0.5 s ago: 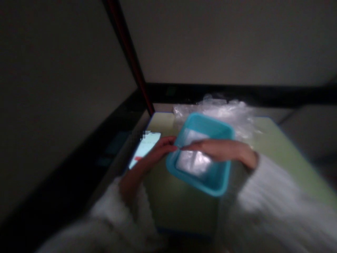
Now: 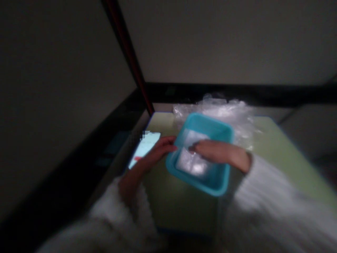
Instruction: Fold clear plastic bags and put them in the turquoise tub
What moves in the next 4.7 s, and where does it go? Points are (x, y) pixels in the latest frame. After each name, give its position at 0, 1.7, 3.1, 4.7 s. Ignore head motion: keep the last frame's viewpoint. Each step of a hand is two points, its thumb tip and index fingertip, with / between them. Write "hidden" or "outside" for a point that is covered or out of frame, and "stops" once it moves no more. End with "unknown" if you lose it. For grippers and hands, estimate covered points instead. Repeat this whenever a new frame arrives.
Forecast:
turquoise plastic tub: (201, 153) (199, 152) (172, 121) (172, 121)
small folded clear plastic bag: (192, 162) (192, 160) (172, 125) (172, 125)
left hand: (178, 150)/(180, 147) (177, 147)/(179, 144) (163, 124)/(160, 130) (197, 167)/(198, 151)
right hand: (199, 154)/(190, 156) (206, 155)/(205, 159) (224, 145)/(221, 134) (216, 155)/(214, 150)

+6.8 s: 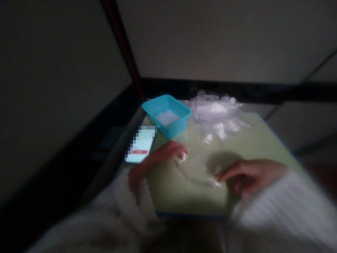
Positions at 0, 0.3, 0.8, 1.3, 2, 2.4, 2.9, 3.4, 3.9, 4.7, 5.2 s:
clear plastic bag: (197, 166) (198, 168) (196, 178) (200, 180) (199, 179) (200, 176) (200, 176) (202, 178) (198, 178) (200, 177) (198, 174)
right hand: (244, 200)/(219, 185) (228, 188)/(217, 184) (243, 214)/(217, 200) (217, 151)/(208, 145) (206, 158)/(205, 142) (209, 149)/(205, 143) (217, 155)/(210, 150) (219, 146)/(212, 141) (207, 178)/(199, 151) (216, 157)/(209, 142) (209, 171)/(201, 154)

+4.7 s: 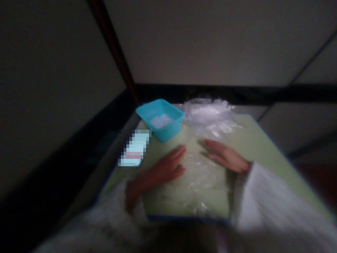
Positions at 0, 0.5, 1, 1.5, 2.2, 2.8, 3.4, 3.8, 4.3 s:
clear plastic bag: (194, 180) (192, 177) (193, 177) (193, 170) (195, 169) (193, 169) (195, 171) (195, 175) (199, 177)
left hand: (184, 170)/(188, 151) (185, 169)/(188, 151) (193, 197)/(202, 172) (173, 185)/(180, 168) (199, 209)/(197, 177) (190, 209)/(192, 181) (182, 173)/(190, 161) (183, 173)/(188, 170) (189, 203)/(188, 203)
right hand: (209, 159)/(202, 144) (202, 173)/(195, 157) (209, 212)/(207, 212) (206, 161)/(203, 159) (198, 194)/(192, 172) (197, 194)/(195, 169) (223, 182)/(213, 177) (222, 179)/(215, 174) (215, 171)/(207, 166)

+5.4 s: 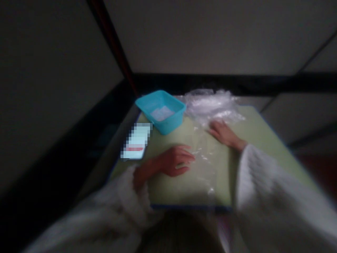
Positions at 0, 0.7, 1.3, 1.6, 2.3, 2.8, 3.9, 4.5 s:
clear plastic bag: (201, 166) (197, 166) (198, 167) (195, 168) (194, 165) (194, 166) (192, 162) (193, 165)
left hand: (189, 169)/(193, 167) (188, 158)/(190, 161) (189, 163)/(193, 143) (185, 152)/(187, 138) (178, 143)/(180, 134) (188, 152)/(194, 141) (187, 157)/(197, 148) (185, 157)/(195, 146)
right hand: (209, 131)/(209, 128) (198, 124)/(198, 121) (210, 137)/(203, 134) (210, 144)/(201, 139) (219, 132)/(215, 128) (197, 152)/(190, 138) (199, 216)/(177, 189) (208, 169)/(197, 151)

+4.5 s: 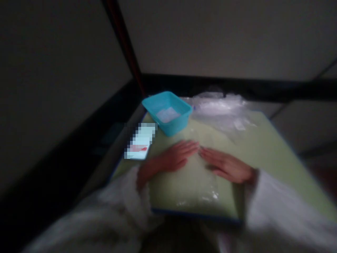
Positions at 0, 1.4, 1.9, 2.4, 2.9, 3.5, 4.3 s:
left hand: (188, 161)/(200, 150) (181, 149)/(185, 138) (191, 163)/(200, 151) (191, 163)/(199, 149) (192, 167)/(202, 152) (193, 167)/(201, 155) (187, 163)/(183, 167)
right hand: (212, 175)/(201, 155) (210, 154)/(207, 137) (205, 161)/(202, 141) (205, 163)/(202, 141) (204, 176)/(201, 149) (206, 208)/(192, 171) (218, 208)/(219, 209)

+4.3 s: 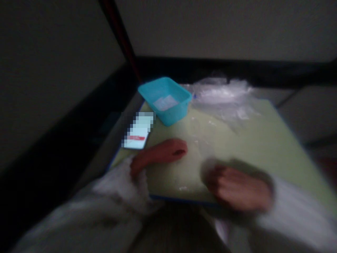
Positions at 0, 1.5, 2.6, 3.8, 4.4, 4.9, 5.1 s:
clear plastic bag: (198, 155) (201, 157) (200, 149) (198, 152) (200, 150) (199, 147) (201, 145)
left hand: (186, 153)/(182, 157) (177, 201)/(190, 176) (182, 199)/(187, 175) (190, 180)/(186, 182) (191, 172)/(187, 171) (186, 140)/(188, 140) (185, 140)/(185, 138)
right hand: (216, 196)/(217, 197) (223, 192)/(223, 190) (227, 183)/(223, 187) (212, 178)/(201, 169) (214, 171)/(201, 167) (213, 148)/(208, 156) (215, 145)/(209, 150)

